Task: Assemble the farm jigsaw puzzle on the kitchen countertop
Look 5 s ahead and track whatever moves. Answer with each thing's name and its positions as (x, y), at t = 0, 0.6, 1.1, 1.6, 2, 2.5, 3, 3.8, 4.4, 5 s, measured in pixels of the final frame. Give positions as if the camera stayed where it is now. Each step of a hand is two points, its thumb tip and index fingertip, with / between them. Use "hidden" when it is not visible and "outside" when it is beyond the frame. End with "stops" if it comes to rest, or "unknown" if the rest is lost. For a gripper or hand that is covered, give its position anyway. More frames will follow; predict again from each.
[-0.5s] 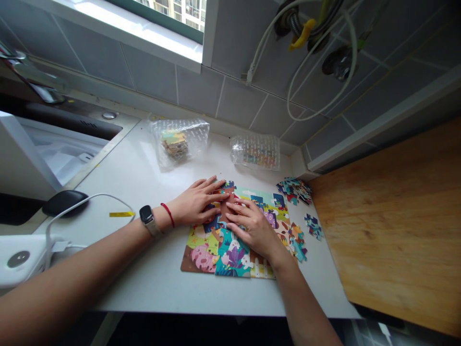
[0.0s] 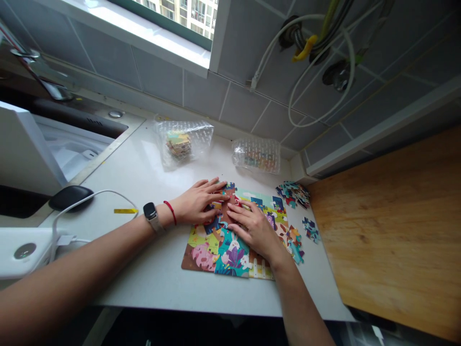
teal rabbit puzzle section: (233, 254) (233, 255) (235, 255) (238, 254) (243, 263) (238, 263) stops
brown tree-trunk puzzle section: (226, 206) (226, 206) (228, 207) (233, 207) (237, 213) (237, 216) (235, 217) (232, 216) stops
dark blue puzzle section with red figure: (212, 222) (212, 222) (211, 223) (212, 214) (212, 213) (205, 216) (211, 212) (206, 209) stops
left hand: (219, 211)/(229, 198) (223, 209)/(228, 199) (219, 208)/(231, 193) (226, 221)/(230, 191) (222, 223)/(232, 193) (206, 226)/(205, 201) (199, 229)/(210, 213) (197, 216)/(199, 203) (202, 224)/(205, 200) outside/(220, 299)
right hand: (229, 226)/(224, 210) (228, 228)/(224, 208) (237, 214)/(231, 204) (248, 205)/(241, 203) (258, 201)/(251, 199) (234, 223)/(232, 208) (233, 225)/(229, 210) (256, 205)/(250, 196) (232, 241)/(248, 207) outside

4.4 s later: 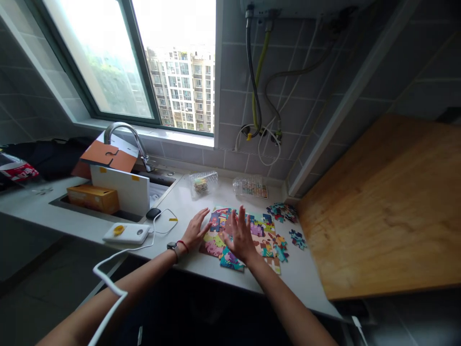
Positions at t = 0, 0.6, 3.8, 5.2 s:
left hand: (210, 223)/(212, 212) (205, 260)/(213, 249) (233, 223)/(239, 215) (227, 229)/(233, 224)
right hand: (226, 234)/(231, 211) (177, 322)/(179, 255) (295, 337)/(301, 309) (244, 226)/(239, 222)

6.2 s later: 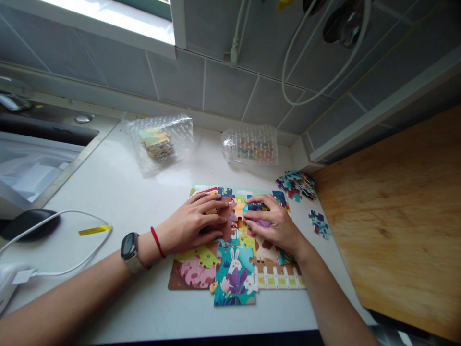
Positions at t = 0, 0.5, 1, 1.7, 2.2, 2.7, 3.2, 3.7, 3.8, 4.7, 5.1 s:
left hand: (222, 234)/(225, 225) (220, 228)/(225, 220) (220, 227)/(224, 220) (220, 233)/(226, 218) (220, 234)/(225, 219) (205, 209)/(226, 205) (214, 218)/(225, 208) (202, 211)/(224, 207) (205, 214)/(225, 211) (202, 216)/(220, 218) (209, 219)/(220, 219)
right hand: (250, 219)/(242, 216) (246, 231)/(235, 229) (247, 233)/(235, 232) (242, 239)/(236, 228) (241, 237)/(237, 228) (242, 241)/(236, 214) (243, 239)/(238, 220) stops

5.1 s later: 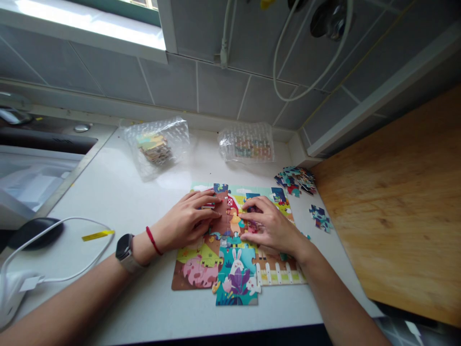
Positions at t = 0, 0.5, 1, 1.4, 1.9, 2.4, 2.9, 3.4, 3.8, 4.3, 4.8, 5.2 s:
blue and orange puzzle piece: hidden hidden hidden (307, 186) (316, 183) (243, 207) (239, 203) (241, 203) (238, 203) (237, 207) (237, 207) hidden
left hand: (209, 219)/(220, 219) (210, 209)/(220, 208) (209, 211)/(219, 213) (208, 212)/(217, 216) (210, 212)/(219, 216) (215, 217)/(222, 219) (216, 220)/(224, 218) (214, 219)/(225, 217) (214, 219)/(225, 216) (213, 211)/(222, 210) (217, 219)/(222, 206) (215, 221)/(221, 207)
right hand: (241, 237)/(237, 220) (283, 189)/(275, 196) (316, 185)/(317, 184) (301, 177)/(300, 171) (306, 184)/(306, 177) (243, 218)/(237, 210) (243, 215)/(233, 212) (244, 214)/(233, 213) (235, 226)/(224, 213) (275, 219)/(263, 208) (307, 272)/(294, 259) (221, 323)/(227, 280)

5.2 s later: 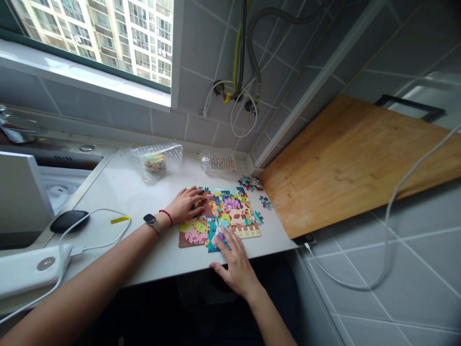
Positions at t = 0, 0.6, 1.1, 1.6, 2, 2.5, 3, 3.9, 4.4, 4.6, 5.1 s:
teal rabbit puzzle section: (218, 235) (221, 235) (222, 229) (223, 230) (231, 227) stops
left hand: (203, 208)/(206, 200) (208, 223)/(212, 209) (206, 217)/(211, 207) (206, 217)/(212, 207) (206, 218)/(211, 207) (206, 218)/(210, 208) (204, 197)/(207, 186) (192, 217)/(193, 206) (192, 217)/(196, 203) stops
right hand: (212, 264)/(214, 238) (215, 256)/(214, 237) (221, 244)/(216, 232) (219, 246)/(215, 231) (227, 242)/(223, 229) (229, 240)/(227, 226) (238, 236)/(232, 227) (230, 231)/(224, 223) (204, 212)/(197, 205) stops

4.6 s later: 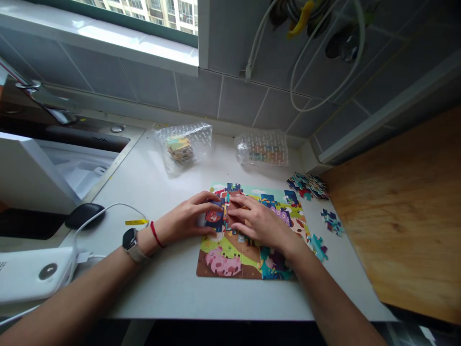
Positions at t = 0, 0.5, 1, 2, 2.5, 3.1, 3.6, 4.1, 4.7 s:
red and teal puzzle piece: hidden hidden hidden hidden hidden (309, 196) (309, 198) (307, 217) (221, 241)
left hand: (216, 232)/(224, 213) (218, 231)/(224, 212) (215, 232)/(219, 213) (215, 214)/(219, 210) (215, 213)/(217, 208) (214, 212)/(216, 209) (212, 208)/(215, 207) (211, 210)/(214, 208) (213, 217)/(216, 211)
right hand: (233, 224)/(224, 217) (234, 221)/(224, 212) (238, 220)/(230, 204) (243, 214)/(241, 201) (290, 188)/(286, 180) (308, 201)/(305, 188) (305, 205)/(310, 197) (307, 224)/(306, 203) (233, 242)/(210, 226)

